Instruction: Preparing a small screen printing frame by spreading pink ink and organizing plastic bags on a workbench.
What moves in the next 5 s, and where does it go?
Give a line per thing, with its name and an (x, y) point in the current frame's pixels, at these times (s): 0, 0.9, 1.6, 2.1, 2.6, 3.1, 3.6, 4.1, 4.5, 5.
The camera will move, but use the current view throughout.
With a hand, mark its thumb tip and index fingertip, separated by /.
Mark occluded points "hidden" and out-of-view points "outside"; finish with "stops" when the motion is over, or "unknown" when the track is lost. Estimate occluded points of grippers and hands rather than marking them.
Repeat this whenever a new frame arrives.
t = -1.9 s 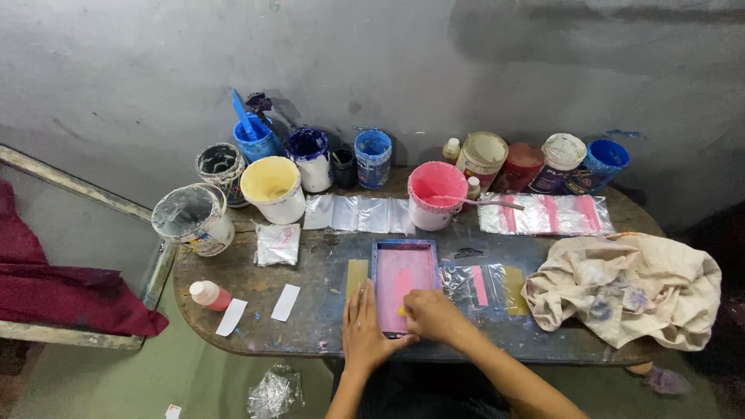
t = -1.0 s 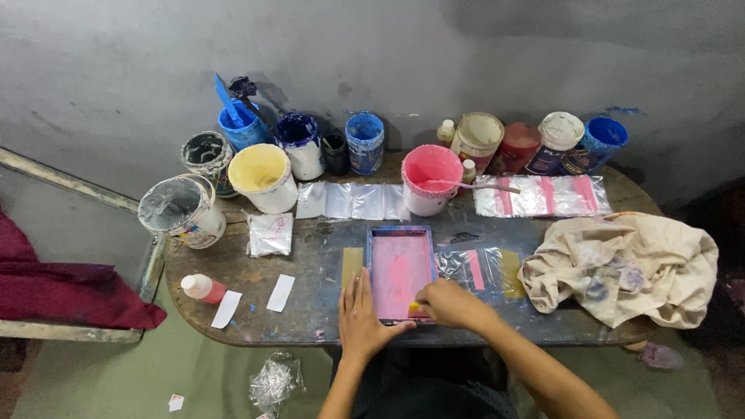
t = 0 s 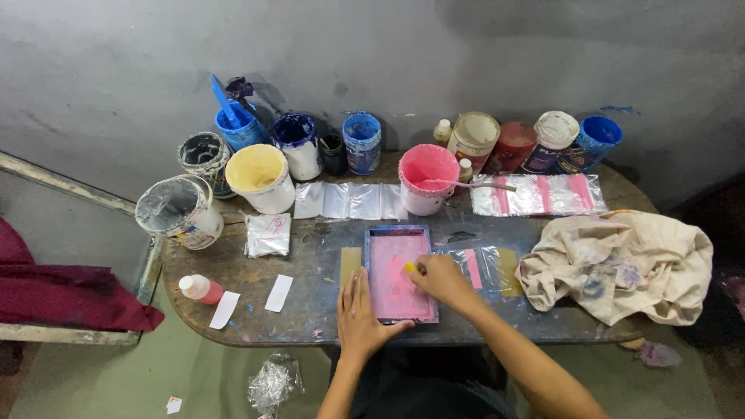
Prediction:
small yellow squeegee: (410, 269) (397, 251) (391, 235) (389, 246) (392, 256) (401, 237) (394, 274) (387, 253) (384, 260) (384, 259)
right hand: (408, 272)/(423, 280) (401, 255)/(405, 260) (390, 242)/(398, 240) (389, 250)/(394, 251) (398, 258)/(392, 254) (396, 241)/(397, 243) (407, 282)/(391, 274) (388, 259)/(384, 258) (392, 266)/(380, 262) (388, 261)/(382, 267)

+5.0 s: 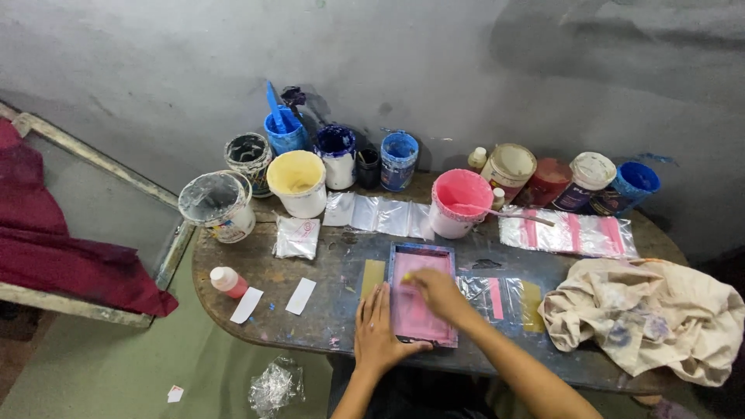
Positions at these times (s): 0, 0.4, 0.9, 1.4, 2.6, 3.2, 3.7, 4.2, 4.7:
small yellow squeegee: (407, 277) (398, 273) (403, 316) (417, 273) (432, 299) (425, 328) (420, 276) (429, 275) (434, 254)
right hand: (411, 280)/(404, 285) (417, 283)/(397, 273) (406, 324)/(406, 324) (425, 283)/(415, 274) (443, 309)/(429, 300) (430, 332)/(424, 329) (423, 279)/(421, 289) (435, 284)/(427, 275) (436, 264)/(432, 260)

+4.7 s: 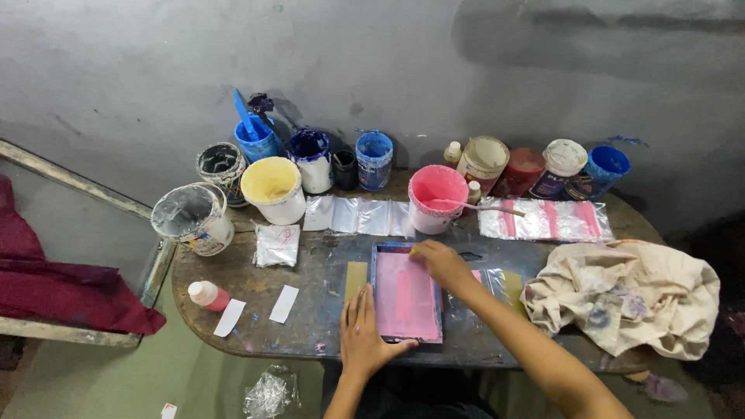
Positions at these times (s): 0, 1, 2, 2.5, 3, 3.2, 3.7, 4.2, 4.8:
small yellow squeegee: (414, 251) (395, 326) (393, 314) (401, 256) (401, 249) (401, 269) (406, 270) (416, 304) (412, 258)
right hand: (417, 261)/(412, 258) (399, 331)/(397, 333) (401, 328)/(392, 318) (406, 264)/(398, 253) (413, 256)/(400, 249) (406, 278)/(399, 267) (415, 279)/(403, 274) (431, 316)/(414, 303) (421, 266)/(411, 257)

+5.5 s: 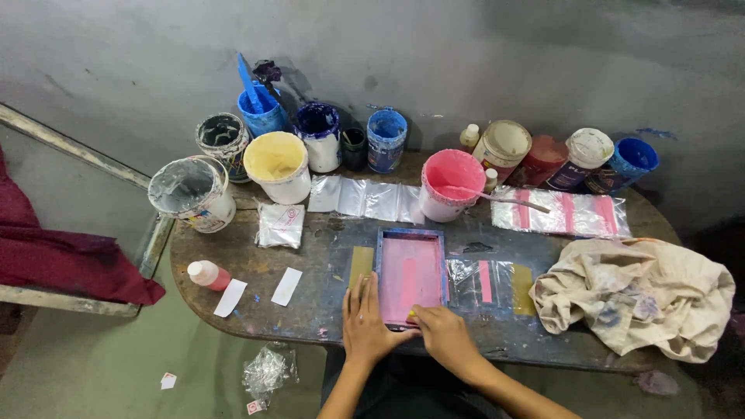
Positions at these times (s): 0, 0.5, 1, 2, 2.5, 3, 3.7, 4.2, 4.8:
small yellow squeegee: (412, 314) (399, 276) (406, 255) (395, 291) (391, 255) (405, 245) (418, 245) (419, 304) (390, 300)
left hand: (422, 331)/(373, 276) (421, 336)/(372, 277) (411, 345)/(382, 262) (402, 337)/(380, 256) (405, 343)/(380, 260) (406, 344)/(381, 261) (401, 341)/(379, 259) (405, 343)/(379, 255) (400, 336)/(382, 258)
right hand: (416, 320)/(414, 320) (400, 281)/(404, 289) (409, 260)/(403, 260) (406, 301)/(401, 299) (400, 253)/(394, 257) (406, 245)/(403, 246) (423, 246)/(422, 248) (429, 313)/(427, 310) (389, 305)/(389, 300)

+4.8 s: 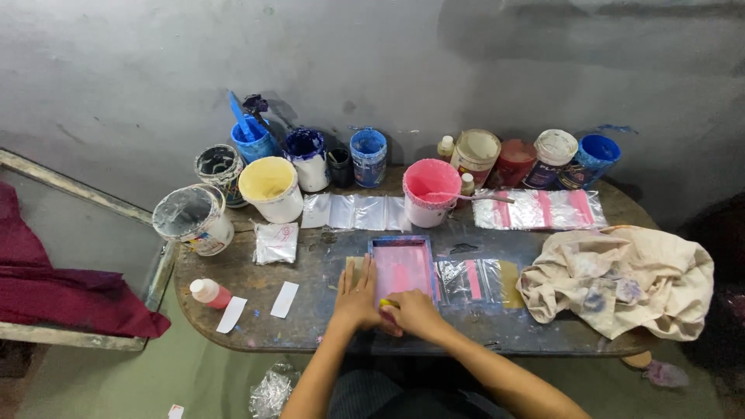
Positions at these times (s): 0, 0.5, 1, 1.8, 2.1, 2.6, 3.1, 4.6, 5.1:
small yellow squeegee: (385, 304) (394, 252) (393, 292) (394, 303) (409, 239) (412, 277) (413, 311) (399, 299) (393, 264)
right hand: (384, 309)/(385, 304) (391, 253)/(389, 251) (397, 297)/(391, 293) (393, 307)/(393, 304) (408, 242)/(407, 247) (411, 284)/(411, 284) (415, 316)/(413, 311) (403, 305)/(398, 297) (398, 268)/(390, 264)

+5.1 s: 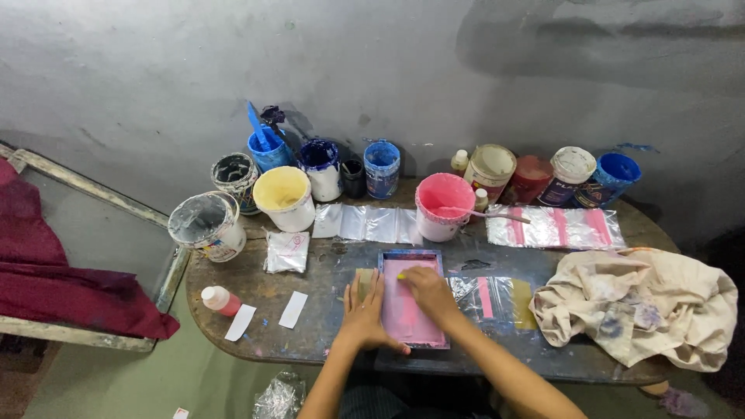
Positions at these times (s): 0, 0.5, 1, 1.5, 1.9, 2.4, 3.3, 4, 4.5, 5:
small yellow squeegee: (402, 277) (399, 276) (395, 327) (415, 330) (424, 338) stops
left hand: (408, 355)/(379, 275) (408, 356)/(378, 274) (409, 352)/(381, 275) (398, 336)/(368, 276) (383, 300)/(369, 303) (385, 307)/(373, 314) (382, 306)/(373, 313) (382, 306)/(373, 313) (379, 307)/(373, 311) (369, 306)/(362, 316)
right hand: (406, 281)/(398, 277) (400, 277)/(395, 276) (394, 330)/(395, 330) (414, 333)/(411, 327) (455, 307)/(458, 296) (508, 293)/(511, 285) stops

